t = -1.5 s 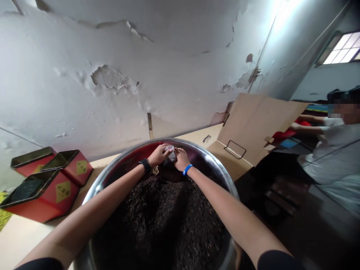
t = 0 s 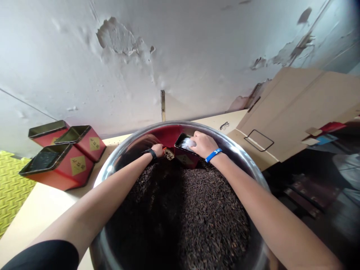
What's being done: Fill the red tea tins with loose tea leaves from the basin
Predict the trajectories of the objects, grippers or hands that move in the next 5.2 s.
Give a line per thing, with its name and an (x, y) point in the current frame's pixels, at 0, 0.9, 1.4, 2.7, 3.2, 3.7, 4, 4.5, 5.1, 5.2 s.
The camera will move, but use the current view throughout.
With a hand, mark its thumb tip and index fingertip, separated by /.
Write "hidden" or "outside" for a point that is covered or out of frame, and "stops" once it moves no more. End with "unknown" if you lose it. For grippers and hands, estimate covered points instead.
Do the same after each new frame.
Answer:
black tin lid: (168, 154) (168, 153) (164, 143) (163, 128) (163, 128) (170, 124) (177, 136) (178, 136) (189, 143) (190, 142)
left hand: (165, 151)/(165, 150) (165, 148)/(165, 147) (161, 140)/(163, 138) (159, 130)/(158, 129) (160, 130)/(160, 129) (157, 123)/(161, 119) (168, 129)/(171, 124) (170, 133)/(171, 127) (183, 134)/(184, 132) (183, 133)/(185, 132)
right hand: (190, 146)/(192, 145) (192, 146)/(191, 147) (194, 138)/(195, 139) (195, 140)/(193, 143) (195, 140)/(193, 143) (197, 138)/(193, 138) (200, 138)/(194, 131) (201, 141)/(192, 131) (194, 138)/(192, 132) (195, 137)/(192, 133)

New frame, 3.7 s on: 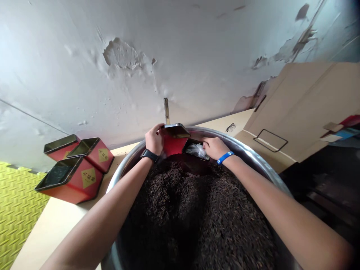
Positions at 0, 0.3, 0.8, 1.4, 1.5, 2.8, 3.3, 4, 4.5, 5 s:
black tin lid: (176, 130) (184, 143) (184, 142) (195, 148) (196, 148) (196, 148) (196, 147) (193, 144) (193, 145) (192, 147)
left hand: (163, 130)/(167, 126) (174, 135)/(176, 131) (176, 140)/(177, 134) (189, 139)/(191, 137) (190, 138)/(191, 138) (192, 135)/(190, 134) (194, 136)/(190, 124) (196, 135)/(195, 121) (197, 137)/(194, 125) (194, 137)/(194, 134)
right hand: (204, 143)/(200, 143) (208, 143)/(201, 136) (209, 146)/(198, 136) (202, 143)/(199, 137) (202, 142)/(199, 138) (204, 141)/(202, 136) (204, 141)/(203, 136) (199, 137)/(200, 133) (198, 139)/(196, 138) (197, 140)/(195, 140)

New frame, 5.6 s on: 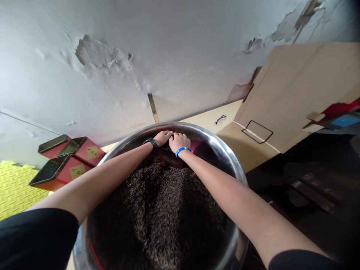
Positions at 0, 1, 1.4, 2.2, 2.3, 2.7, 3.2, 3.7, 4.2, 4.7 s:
red tea tin: (172, 156) (170, 153) (193, 106) (215, 129) (216, 130) (218, 129) (221, 128) stops
black tin lid: (170, 143) (171, 137) (202, 94) (226, 118) (227, 119) (228, 119) stops
red tea tin: (63, 174) (63, 174) (63, 174) (63, 174) (63, 174) (47, 186) outside (151, 154) (170, 153) (171, 156)
black tin lid: (49, 170) (49, 170) (49, 170) (49, 170) (49, 170) (31, 176) outside (148, 138) (171, 140) (166, 142)
left hand: (173, 131)/(172, 138) (164, 165)/(163, 156) unknown
right hand: (172, 136)/(174, 137) (166, 149)/(166, 129) (191, 106)/(193, 67) unknown

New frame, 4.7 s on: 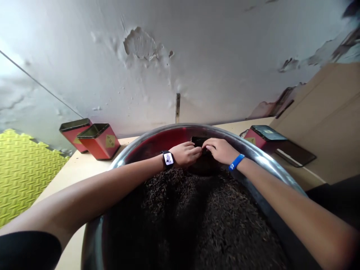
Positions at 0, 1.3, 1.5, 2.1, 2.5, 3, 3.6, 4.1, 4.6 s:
black tin lid: (201, 143) (200, 144) (222, 125) (228, 172) stops
clear plastic liner bag: hidden hidden (206, 149) (206, 149) (204, 153) (198, 144) (197, 143) (202, 143) (202, 149)
left hand: (198, 158)/(200, 155) (196, 155)/(193, 155) (195, 155)/(195, 155) (199, 167)/(193, 167) (198, 150)/(202, 150) (188, 136)/(188, 140) (186, 134)/(186, 137) (190, 138)/(191, 144) (187, 145)/(187, 148)
right hand: (206, 146)/(203, 149) (209, 143)/(208, 140) (237, 118)/(234, 113) (219, 133)/(221, 141) (209, 146)/(210, 150) (209, 137)/(210, 140) (212, 141)/(211, 141) (216, 139)/(214, 142) (217, 146)/(215, 148)

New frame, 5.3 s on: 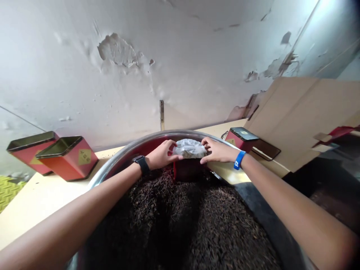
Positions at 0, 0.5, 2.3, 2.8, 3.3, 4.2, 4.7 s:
clear plastic liner bag: (190, 149) (189, 144) (191, 155) (190, 158) (191, 158) (190, 154) (186, 154)
left hand: (181, 157)/(178, 148) (180, 156)/(180, 149) (176, 146)/(180, 142) (173, 152)/(176, 152) (173, 157)/(174, 156) (168, 171)/(163, 170) (173, 191)/(168, 179)
right hand: (201, 160)/(200, 146) (201, 153)/(199, 147) (179, 157)/(180, 155) unknown

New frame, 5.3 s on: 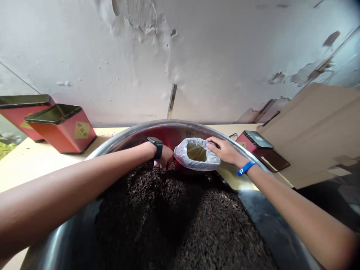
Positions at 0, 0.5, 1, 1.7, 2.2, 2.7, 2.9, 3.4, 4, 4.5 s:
clear plastic liner bag: (196, 154) (198, 153) (199, 156) (201, 157) stops
left hand: (166, 171)/(171, 166) (177, 152)/(181, 150) (194, 143)/(199, 139) (196, 152)/(202, 150) (197, 154)/(198, 154) (198, 151)/(200, 151) (195, 149)/(196, 150) (193, 151)/(198, 151) (194, 152)/(199, 153) (193, 151)/(196, 153)

